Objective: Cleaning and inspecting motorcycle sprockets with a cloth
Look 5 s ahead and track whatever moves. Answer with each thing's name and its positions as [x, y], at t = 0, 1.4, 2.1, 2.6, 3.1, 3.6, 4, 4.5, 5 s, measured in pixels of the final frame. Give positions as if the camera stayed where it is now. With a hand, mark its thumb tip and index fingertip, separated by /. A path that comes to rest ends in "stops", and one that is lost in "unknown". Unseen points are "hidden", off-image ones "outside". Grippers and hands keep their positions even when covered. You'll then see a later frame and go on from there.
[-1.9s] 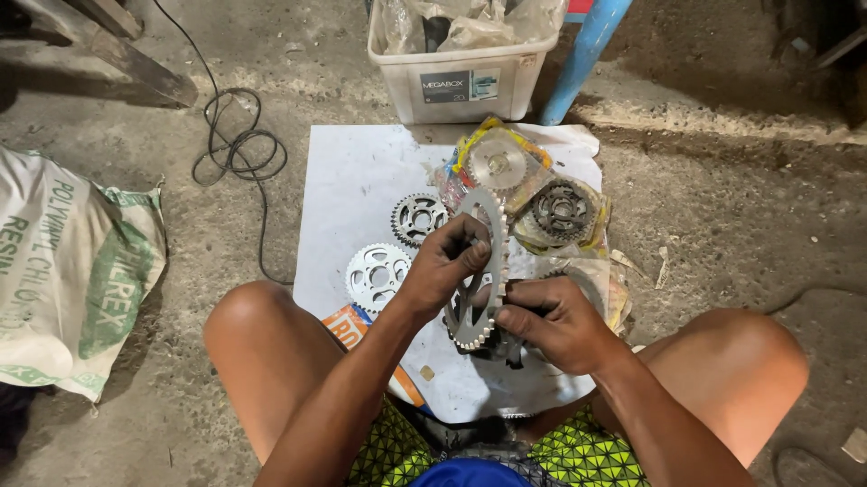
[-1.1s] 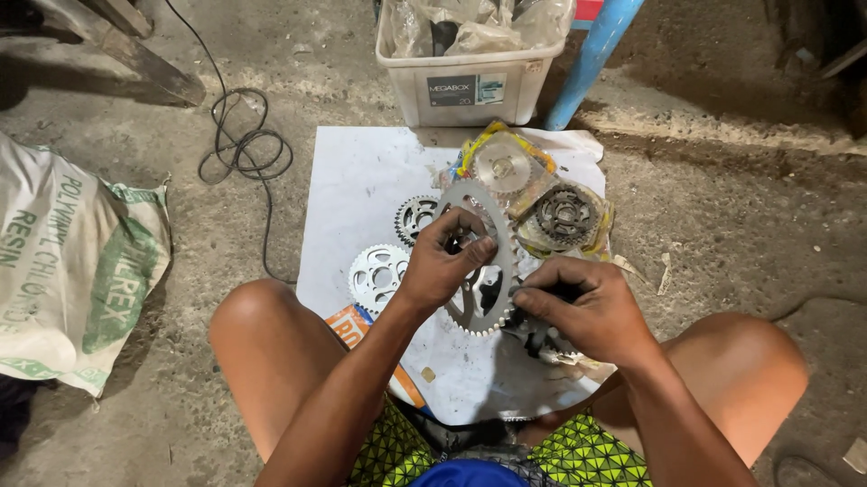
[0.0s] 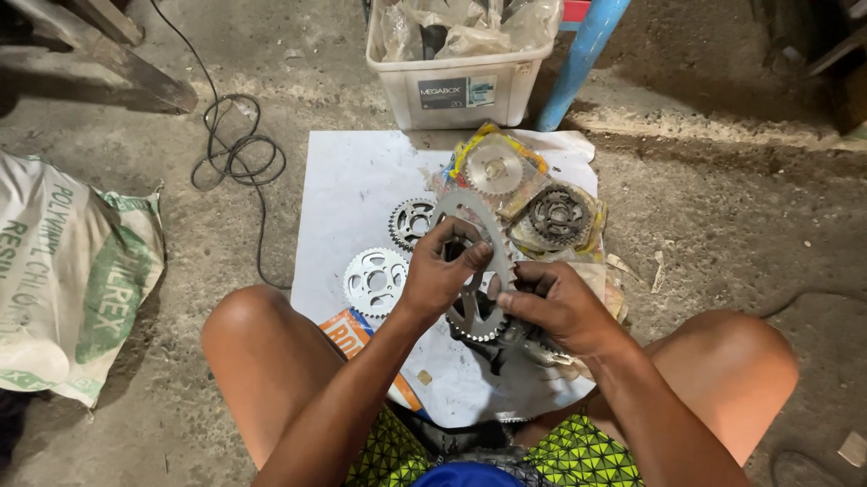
large silver sprocket: [474, 265] [481, 259] [477, 268] [467, 257] [465, 253] [461, 258] [467, 264] [466, 260] [460, 247]
black cloth: [504, 338] [500, 335] [503, 337] [507, 314] [512, 334] [501, 322] [506, 331] [508, 323] [491, 335]
left hand: [488, 245]/[481, 245] [488, 237]/[462, 226] [480, 222]/[474, 232] [485, 226]/[459, 224] [486, 229]/[452, 224] [475, 224]/[447, 229] [493, 238]/[462, 236] [485, 232]/[462, 231] [489, 241]/[451, 211]
right hand: [498, 301]/[499, 300] [497, 286]/[496, 298] [491, 299]/[490, 293] [506, 292]/[501, 274] [498, 285]/[499, 275] [486, 297]/[483, 284] [505, 299]/[496, 296] [493, 300]/[499, 282] [488, 300]/[488, 291]

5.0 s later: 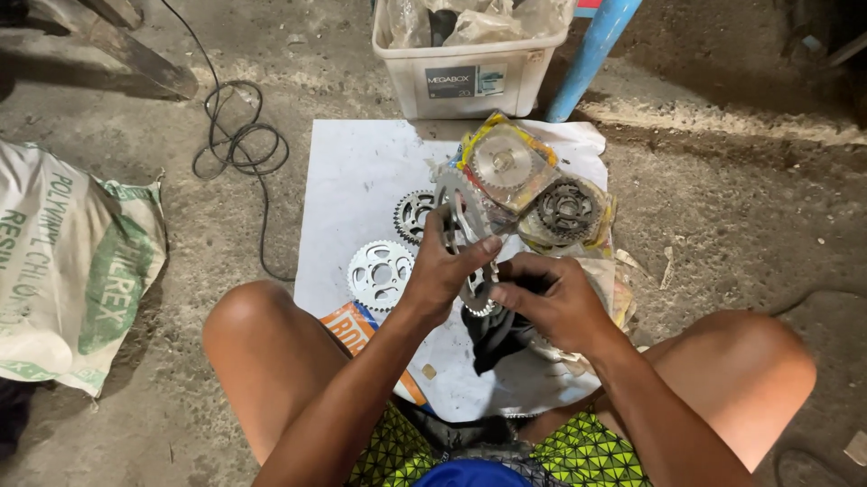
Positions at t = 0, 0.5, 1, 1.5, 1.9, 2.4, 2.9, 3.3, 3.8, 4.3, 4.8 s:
large silver sprocket: [469, 243] [474, 250] [480, 251] [479, 249] [475, 249] [475, 244] [479, 248] [482, 249] [481, 251] [483, 252] [488, 254]
black cloth: [499, 333] [496, 337] [517, 328] [522, 324] [521, 320] [506, 345] [515, 340] [527, 323] [530, 323] [491, 344] [511, 342]
left hand: [500, 238]/[460, 206] [505, 251]/[468, 215] [488, 244]/[479, 213] [499, 244]/[477, 210] [495, 248]/[469, 211] [507, 267]/[471, 201] [507, 268]/[481, 205] [501, 255]/[486, 209] [503, 254]/[479, 210] [511, 273]/[482, 214] [512, 269]/[490, 216]
right hand: [496, 298]/[496, 288] [497, 304]/[501, 296] [522, 292]/[518, 280] [509, 289]/[517, 274] [503, 292]/[512, 276] [505, 303]/[506, 288] [512, 306]/[506, 291] [544, 284]/[541, 261] [517, 282]/[519, 282] [514, 298]/[509, 294] [522, 299]/[508, 288]

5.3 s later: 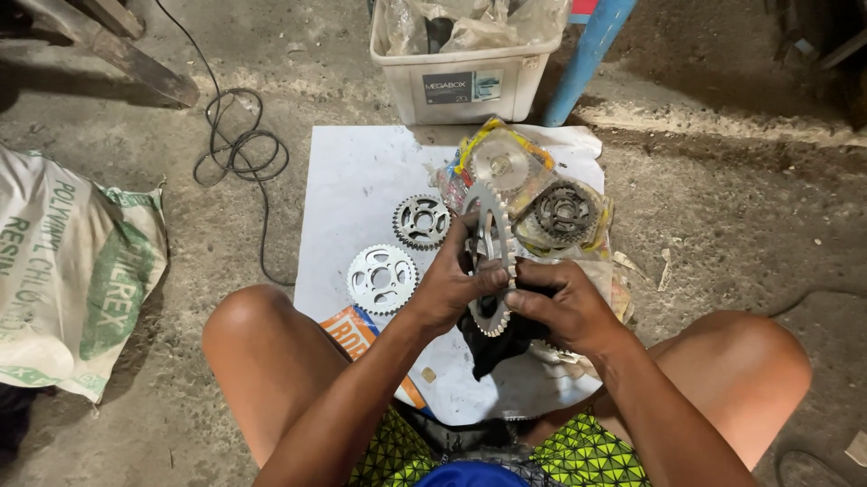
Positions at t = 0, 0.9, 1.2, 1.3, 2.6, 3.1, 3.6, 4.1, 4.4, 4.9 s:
black cloth: [497, 344] [521, 334] [522, 344] [521, 347] [510, 329] [533, 299] [527, 312] [513, 339] [519, 335] [511, 347]
left hand: [508, 269]/[490, 214] [509, 269]/[493, 221] [516, 289]/[491, 220] [517, 293]/[496, 223] [514, 292]/[488, 229] [505, 267]/[470, 225] [497, 266]/[480, 230] [514, 278]/[490, 228] [514, 291]/[489, 234] [507, 289]/[491, 233]
right hand: [505, 300]/[500, 299] [532, 304]/[512, 274] [521, 310]/[514, 307] [521, 310]/[509, 307] [523, 295]/[509, 281] [513, 272]/[519, 255] [511, 271]/[513, 264] [502, 288]/[507, 291] [500, 301]/[516, 319] [517, 301]/[506, 296]

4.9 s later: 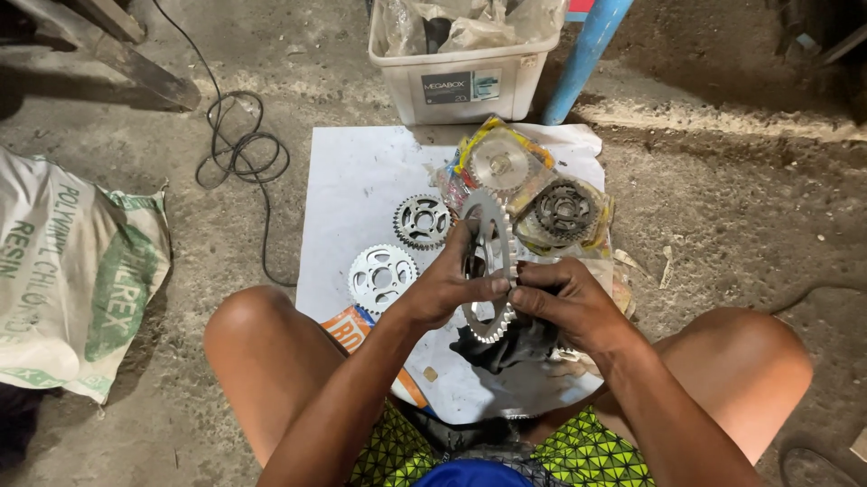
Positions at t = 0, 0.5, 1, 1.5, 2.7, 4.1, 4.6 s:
black cloth: [512, 345] [538, 315] [526, 331] [523, 331] [542, 313] [516, 328] [505, 330]
left hand: [508, 286]/[492, 231] [509, 277]/[486, 221] [510, 282]/[482, 220] [510, 281]/[485, 230] [505, 288]/[489, 231] [495, 240]/[481, 228] [487, 221]/[454, 197]
right hand: [518, 299]/[507, 294] [546, 281]/[536, 236] [516, 302]/[512, 287] [514, 303]/[504, 297] [528, 290]/[531, 282] [500, 292]/[501, 293] [502, 292]/[495, 295]

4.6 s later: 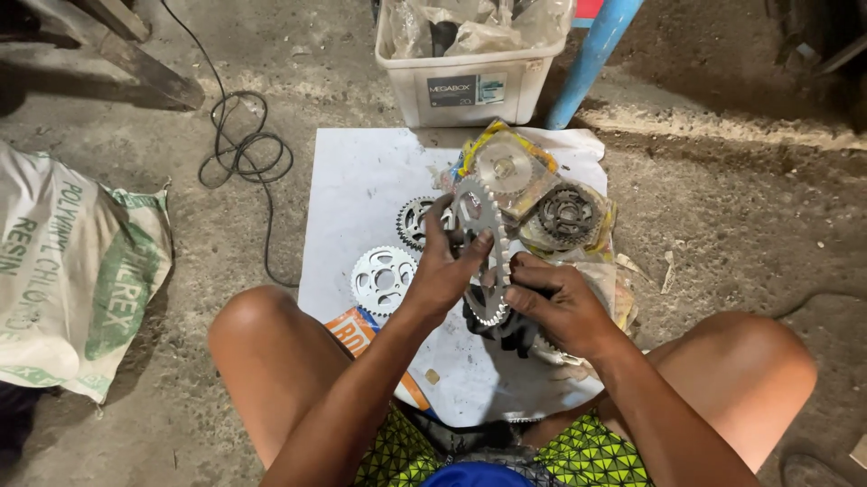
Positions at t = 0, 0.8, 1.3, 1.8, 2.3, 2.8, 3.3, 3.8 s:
large silver sprocket: [481, 253] [480, 261] [473, 258] [473, 263] [474, 264] [468, 265] [460, 261] [462, 260]
black cloth: [508, 331] [520, 312] [509, 330] [499, 350] [493, 356] [505, 346] [512, 331] [496, 354]
left hand: [492, 222]/[458, 197] [484, 228]/[471, 194] [492, 231]/[457, 184] [488, 236]/[442, 188] [489, 249]/[453, 185] [477, 231]/[447, 184] [470, 219]/[435, 181] [477, 226]/[435, 176]
right hand: [506, 294]/[499, 296] [501, 284]/[511, 276] [498, 290]/[506, 267] [490, 307]/[491, 304] [491, 312]/[496, 328] [496, 306]/[481, 310] [496, 295]/[498, 274] [472, 310]/[485, 308]

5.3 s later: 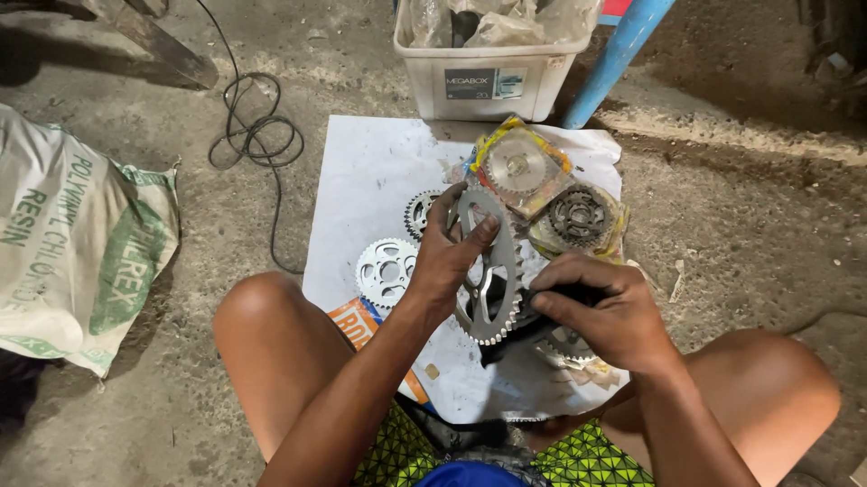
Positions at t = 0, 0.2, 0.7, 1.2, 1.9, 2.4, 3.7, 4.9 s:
large silver sprocket: [485, 265] [489, 268] [491, 269] [493, 270] [496, 275] stops
black cloth: [528, 322] [542, 339] [529, 349] [555, 333] [521, 367] [521, 365] [535, 344] [531, 361]
left hand: [495, 216]/[462, 183] [504, 225]/[468, 186] [497, 230]/[465, 185] [509, 239]/[473, 183] [516, 245]/[480, 179] [521, 253]/[492, 180] [513, 249]/[487, 183] [521, 265]/[485, 183]
right hand: [536, 309]/[537, 293] [530, 318]/[531, 291] [531, 318]/[521, 295] [530, 320]/[534, 295] [512, 318]/[541, 344] [533, 332]/[522, 338] [532, 307]/[536, 302] [525, 313]/[555, 344]

